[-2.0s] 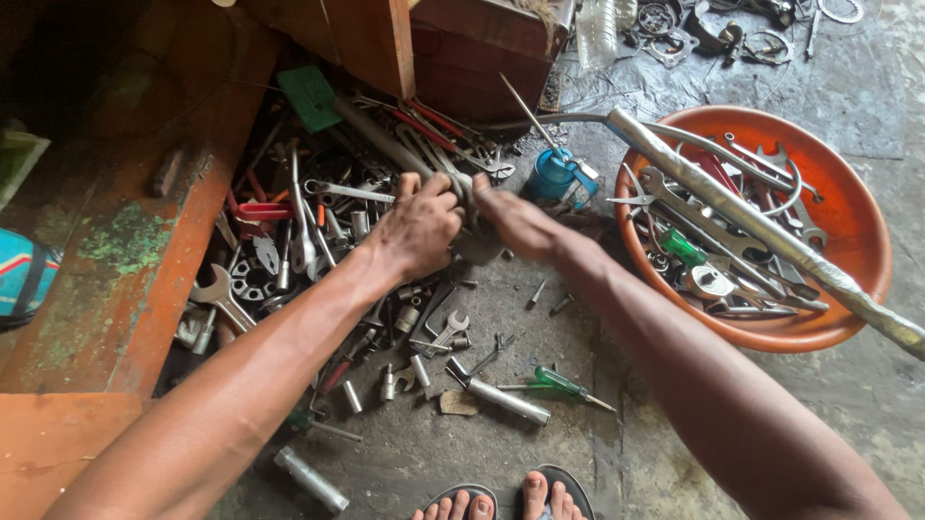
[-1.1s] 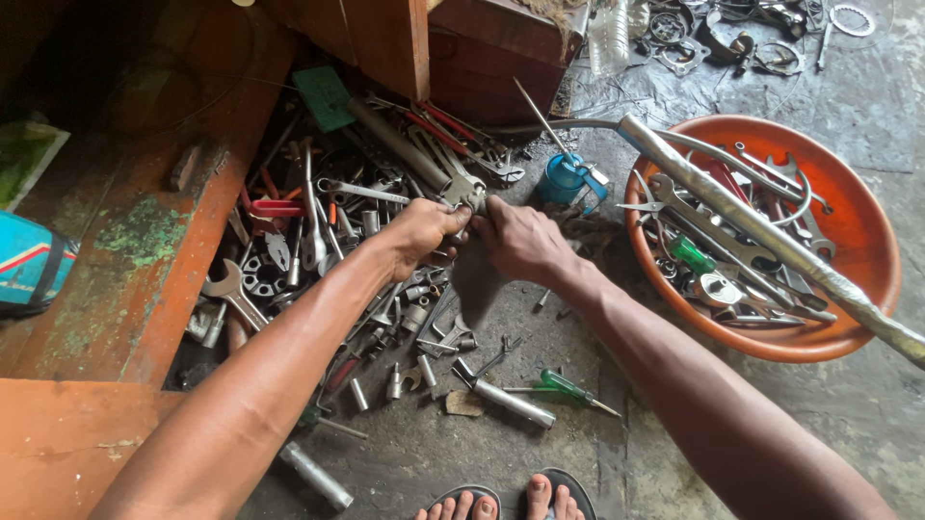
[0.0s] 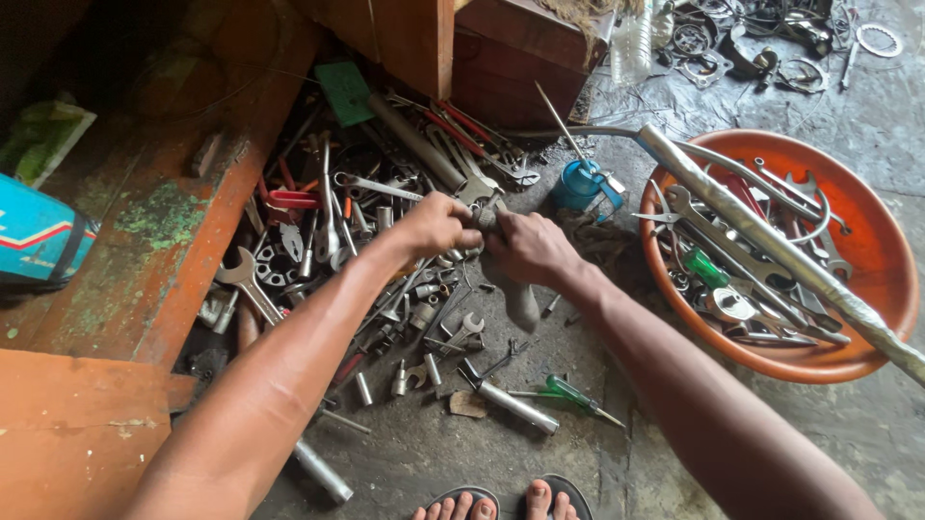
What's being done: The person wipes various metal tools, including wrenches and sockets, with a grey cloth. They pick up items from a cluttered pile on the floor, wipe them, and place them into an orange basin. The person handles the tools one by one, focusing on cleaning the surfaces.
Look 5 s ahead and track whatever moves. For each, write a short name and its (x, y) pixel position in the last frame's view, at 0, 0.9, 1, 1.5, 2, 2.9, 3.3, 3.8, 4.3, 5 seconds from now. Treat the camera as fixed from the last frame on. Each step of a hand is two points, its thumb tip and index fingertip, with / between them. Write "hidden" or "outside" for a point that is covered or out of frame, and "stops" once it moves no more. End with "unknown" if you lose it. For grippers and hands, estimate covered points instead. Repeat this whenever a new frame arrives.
grey cloth: (516, 293) (488, 237) (483, 236) (491, 274) (499, 259) (510, 232) (504, 268) (494, 285) (506, 199) (516, 264)
thin steel T-handle wrench: (478, 220) (479, 220) (477, 221) (467, 214) (456, 213) (490, 188) (488, 187) (442, 207) (494, 209) (481, 230)
left hand: (475, 241)/(478, 239) (486, 208)/(470, 234) (487, 222)/(482, 232) (464, 204)/(471, 206) (445, 197)/(452, 206) (498, 253)/(499, 258) (477, 199)/(474, 235) (437, 191)/(450, 199) (488, 226)/(492, 249) (468, 234)/(474, 254)
right hand: (488, 242)/(497, 244) (488, 239)/(495, 247) (488, 244)/(500, 249) (475, 226)/(465, 240) (489, 239)/(507, 245) (505, 211)/(498, 225) (512, 229)/(501, 239) (498, 247)/(500, 231) (510, 201)/(518, 206) (513, 220)/(509, 222)

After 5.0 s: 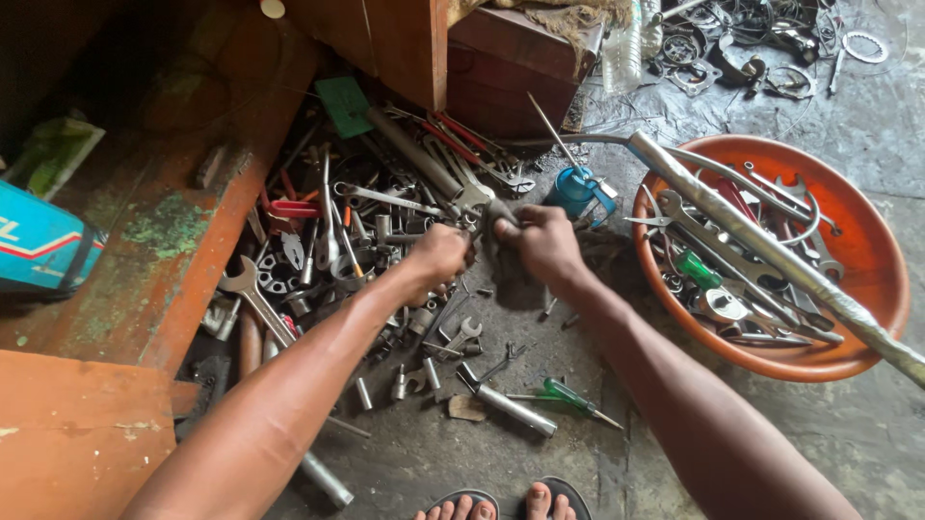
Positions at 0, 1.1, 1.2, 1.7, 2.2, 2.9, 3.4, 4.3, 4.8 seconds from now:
grey cloth: (509, 267) (486, 233) (494, 234) (517, 232) (511, 225) (534, 314) (520, 295) (547, 278) (549, 280)
thin steel T-handle wrench: (474, 234) (472, 233) (484, 248) (506, 245) (518, 235) (606, 176) (757, 255) stops
silver open-end wrench: (460, 339) (460, 339) (460, 339) (460, 339) (460, 339) (460, 339) (460, 339) (458, 332) (445, 295)
left hand: (462, 239)/(467, 258) (486, 257)/(484, 279) (488, 267)/(488, 281) (497, 249)/(497, 264) (500, 234)/(489, 262) (592, 203)/(590, 219) (546, 199)/(537, 206) (470, 315)/(469, 313) (446, 266)/(448, 266)
right hand: (505, 224)/(501, 226) (486, 220)/(477, 212) (495, 217)/(489, 223) (528, 173)/(503, 197) (531, 165)/(509, 193) (503, 281)/(520, 282) (520, 236)/(526, 248) (553, 225)/(555, 247) (550, 229)/(551, 248)

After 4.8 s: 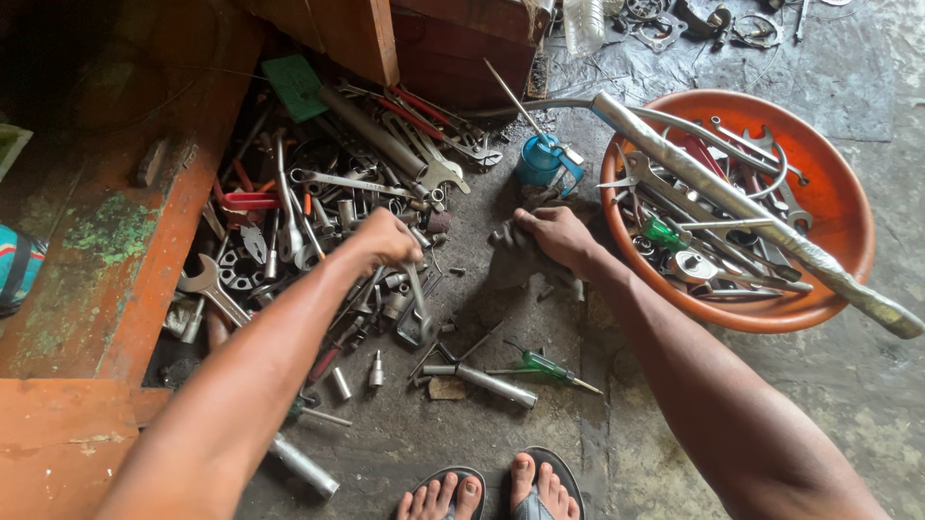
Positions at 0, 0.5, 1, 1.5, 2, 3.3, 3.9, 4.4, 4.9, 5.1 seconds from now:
grey cloth: (520, 263) (455, 229) (480, 248) (464, 242) (461, 269) (457, 243) (460, 232) (507, 245) (462, 227) (469, 231)
silver open-end wrench: (415, 285) (429, 194) (419, 186) (436, 164) (427, 206) (404, 191) (416, 192) (392, 170) (449, 198) (452, 207)
left hand: (415, 254)/(417, 254) (432, 212)/(440, 200) (390, 172)/(374, 160) (443, 212)/(454, 224) (433, 195)/(427, 212) (414, 193)/(404, 187) (417, 197)/(418, 193) (393, 179)/(402, 174) (441, 213)/(447, 221) (447, 219)/(453, 230)
right hand: (518, 211)/(521, 230) (448, 211)/(450, 214) (463, 204)/(475, 222) (469, 202)/(463, 207) (447, 226)/(448, 237) (469, 193)/(453, 200) (473, 197)/(475, 211) (524, 208)/(517, 225) (475, 194)/(466, 201) (488, 191)/(474, 214)

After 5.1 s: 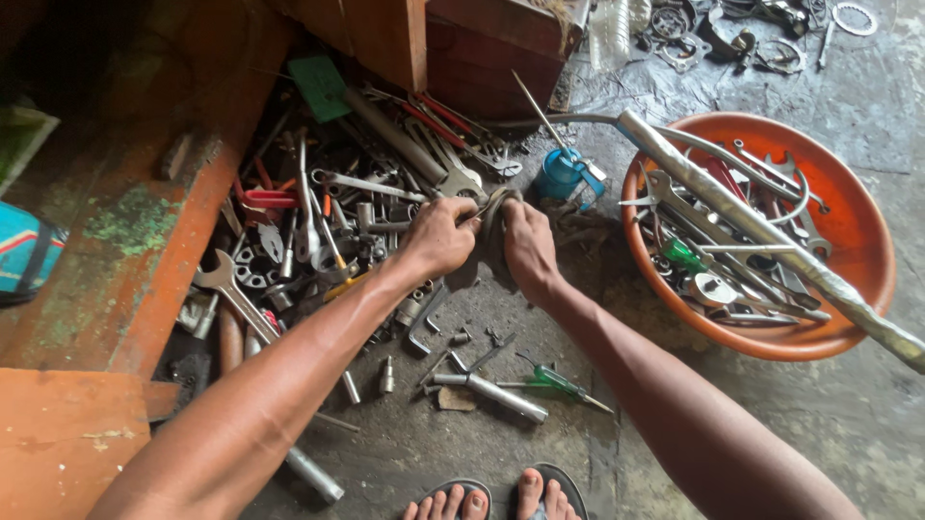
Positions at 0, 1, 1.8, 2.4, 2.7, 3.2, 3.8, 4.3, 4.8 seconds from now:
grey cloth: (491, 238) (508, 267) (484, 257) (482, 278) (473, 263) (487, 225) (479, 218) (497, 241) (512, 260)
silver open-end wrench: (477, 214) (477, 242) (451, 253) (453, 277) (453, 245) (472, 238) (448, 241) (716, 238) (716, 238)
left hand: (471, 226)/(476, 236) (434, 239)/(437, 253) (443, 247)/(438, 269) (450, 269)/(447, 278) (465, 237)/(451, 261) (454, 249)/(454, 256) (442, 233)/(446, 251) (653, 143)/(654, 176) (392, 233)/(380, 225)
right hand: (513, 199)/(497, 222) (509, 221)/(486, 234) (474, 230)/(458, 224) (475, 265)/(458, 259) (480, 224)/(469, 221) (496, 233)/(490, 209) (506, 190)/(505, 177) (476, 247)/(468, 249) (503, 238)/(508, 209)

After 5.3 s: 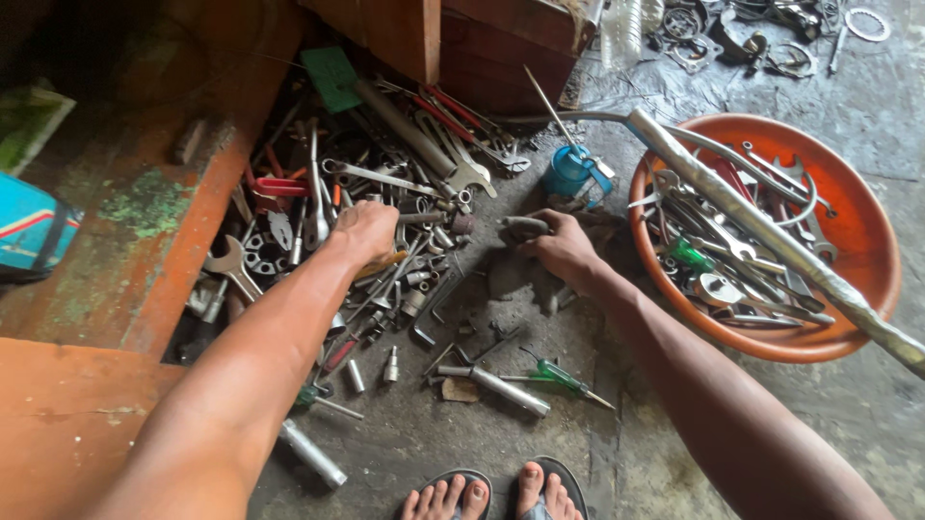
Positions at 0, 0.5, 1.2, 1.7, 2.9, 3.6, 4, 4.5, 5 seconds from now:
grey cloth: (520, 263) (525, 271) (529, 276) (534, 275) (531, 278) (539, 284) (530, 286) (488, 318) (475, 307)
large metal locking clamp tool: hidden hidden (355, 268) (404, 276) (453, 200) (385, 75) (399, 134) (435, 139) (366, 140)
yellow T-handle socket wrench: (376, 266) (376, 266) (376, 266) hidden (379, 268) (415, 186) (412, 236) (438, 239) (445, 237)
left hand: (368, 240)/(377, 238) (389, 248)/(380, 230) (381, 254)/(368, 239) (424, 276)/(410, 260) (398, 239)/(422, 227) (374, 98)/(374, 93) (374, 132)/(400, 156) (422, 106)/(430, 161) (373, 127)/(370, 163)
right hand: (519, 248)/(520, 222) (520, 260)/(520, 235) (530, 269)/(531, 246) (533, 271)/(533, 246) (534, 277)/(534, 254) (540, 278)/(537, 256) (527, 275)/(528, 254) (459, 285)/(456, 247) (476, 271)/(471, 252)

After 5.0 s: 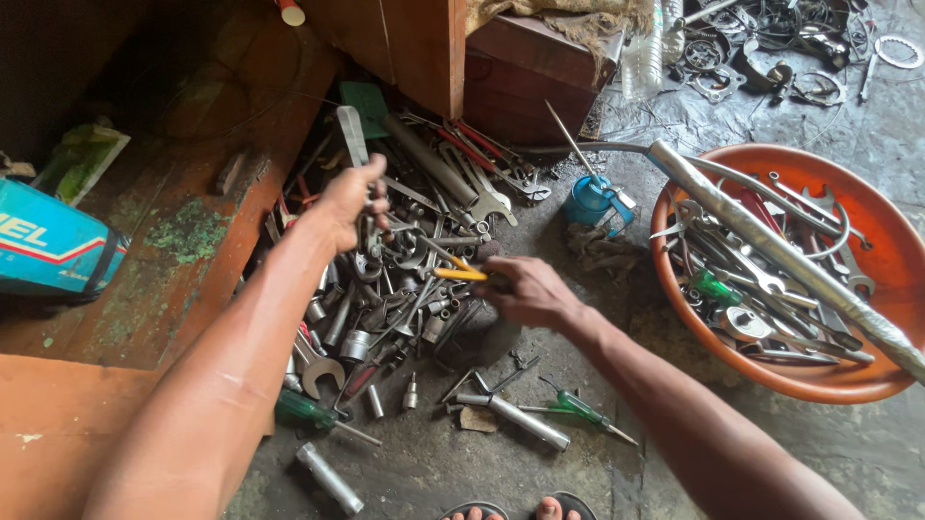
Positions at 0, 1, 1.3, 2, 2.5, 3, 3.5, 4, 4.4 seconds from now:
grey cloth: (480, 329) (582, 276) (584, 296) (597, 288) (578, 292) (631, 189) (569, 304) (544, 298) (521, 320)
large metal locking clamp tool: (361, 173) (313, 177) (308, 224) (332, 376) outside outside outside outside hidden
yellow T-handle socket wrench: (445, 261) (544, 210) (540, 223) (525, 242) (512, 246) (505, 246) stops
steel tubular box spanner: (330, 480) (330, 480) (330, 480) (330, 480) (314, 513) (329, 486) stops
dark metal Y-shaped socket wrench: hidden hidden hidden hidden hidden hidden (402, 246) (460, 255) (478, 276)
left hand: (380, 156)/(378, 190) (315, 136)/(321, 169) (329, 182)/(327, 210) (406, 331)/(394, 353) (339, 481)/(300, 503) (396, 257)/(366, 240) (403, 244)/(392, 236) (440, 225)/(455, 239) (455, 237)/(470, 252)
right hand: (480, 293)/(476, 275) (625, 211)/(613, 225) (601, 238)/(594, 253) (610, 229)/(622, 231) (585, 244)/(597, 248) (672, 151)/(668, 162) (539, 271)/(562, 245) (531, 271)/(546, 270) (486, 293)/(490, 293)

